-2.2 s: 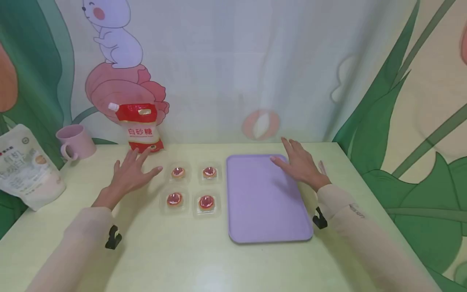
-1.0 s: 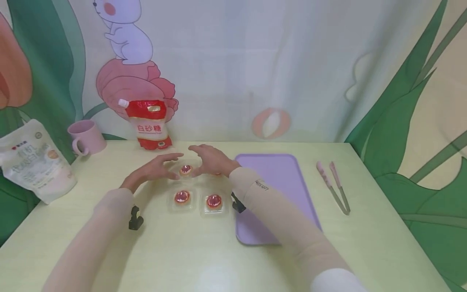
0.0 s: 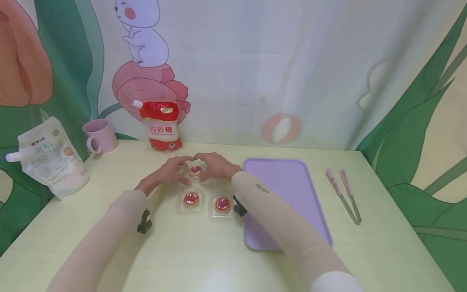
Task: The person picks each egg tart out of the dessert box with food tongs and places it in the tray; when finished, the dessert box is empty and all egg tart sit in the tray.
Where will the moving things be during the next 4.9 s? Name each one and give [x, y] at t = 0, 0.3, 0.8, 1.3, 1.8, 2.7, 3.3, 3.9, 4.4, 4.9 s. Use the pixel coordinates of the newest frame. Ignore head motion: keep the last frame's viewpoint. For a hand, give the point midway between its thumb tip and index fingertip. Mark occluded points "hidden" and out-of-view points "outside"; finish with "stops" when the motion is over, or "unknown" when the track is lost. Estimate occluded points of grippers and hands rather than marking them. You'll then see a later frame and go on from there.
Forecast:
clear plastic dessert box lid: [196, 168] [195, 169] [195, 169] [193, 169] [194, 168] [193, 168] [200, 159] [202, 156] [198, 152] [199, 148]
left hand: [197, 168] [198, 169] [197, 169] [196, 168] [196, 168] [194, 168] [194, 168] [195, 168] [188, 155] [197, 135]
right hand: [199, 168] [198, 169] [197, 168] [195, 169] [195, 169] [190, 168] [202, 158] [204, 153] [204, 147] [205, 139]

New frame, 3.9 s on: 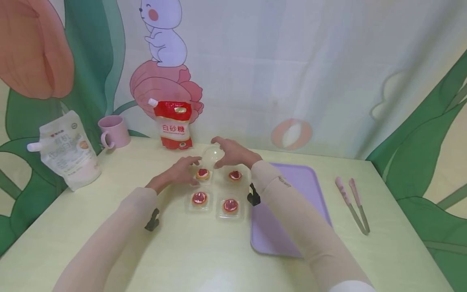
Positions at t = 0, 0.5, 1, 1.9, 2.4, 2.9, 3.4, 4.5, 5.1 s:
clear plastic dessert box lid: [212, 157] [209, 153] [210, 149] [211, 147] [213, 143] [211, 140] [209, 145] [206, 152] [205, 152]
left hand: [205, 168] [199, 155] [209, 136] [210, 138] [212, 138] [206, 136] [204, 141] [201, 150] [200, 150]
right hand: [214, 154] [215, 148] [217, 141] [220, 136] [222, 133] [220, 140] [219, 145] [216, 152] [215, 151]

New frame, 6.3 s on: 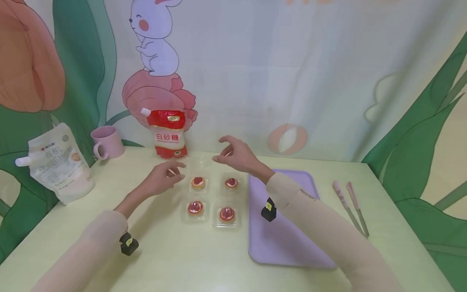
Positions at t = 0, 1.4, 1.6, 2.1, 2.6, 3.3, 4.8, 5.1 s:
left hand: [189, 170] [195, 202] stops
right hand: [217, 150] [199, 203] [198, 204] [197, 203] stops

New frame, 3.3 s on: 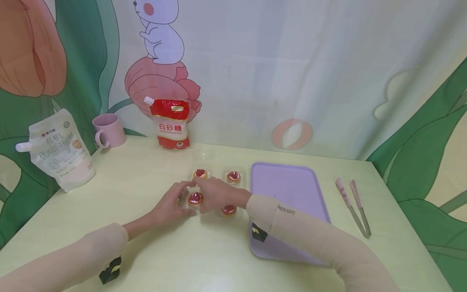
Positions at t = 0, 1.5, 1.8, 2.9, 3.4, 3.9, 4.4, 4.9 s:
clear plastic dessert box lid: [196, 198] [196, 198] [196, 198] [208, 182] [205, 169] [205, 162] [195, 159] [183, 154]
left hand: [199, 194] [199, 194] [200, 194] [201, 196] [200, 196] [187, 176] [193, 145] [182, 144]
right hand: [198, 195] [197, 195] [196, 195] [212, 179] [211, 166] [211, 152] [200, 149] [196, 147]

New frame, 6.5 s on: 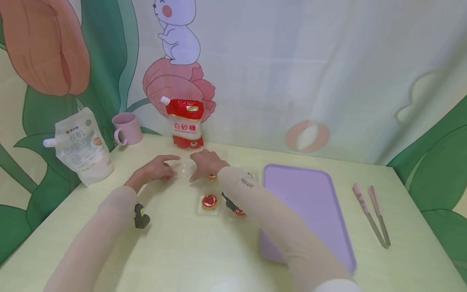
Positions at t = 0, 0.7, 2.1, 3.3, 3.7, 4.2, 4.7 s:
left hand: [183, 163] [182, 163] [248, 171] stops
right hand: [194, 167] [199, 164] [256, 173] [251, 176] stops

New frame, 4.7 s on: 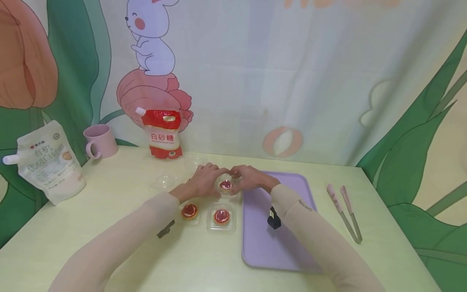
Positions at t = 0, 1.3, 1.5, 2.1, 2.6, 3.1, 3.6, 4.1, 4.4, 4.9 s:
clear plastic dessert box lid: [227, 182] [248, 170] [248, 170] [249, 168] [243, 164] [236, 163] [231, 153] [230, 147] [231, 148] [232, 153]
left hand: [227, 181] [228, 180] [228, 180] [229, 179] [235, 152] [236, 149] [226, 144] [223, 141] [225, 145] [224, 149]
right hand: [230, 181] [247, 170] [248, 170] [249, 167] [243, 162] [242, 157] [241, 149] [239, 145] [240, 148] [241, 152]

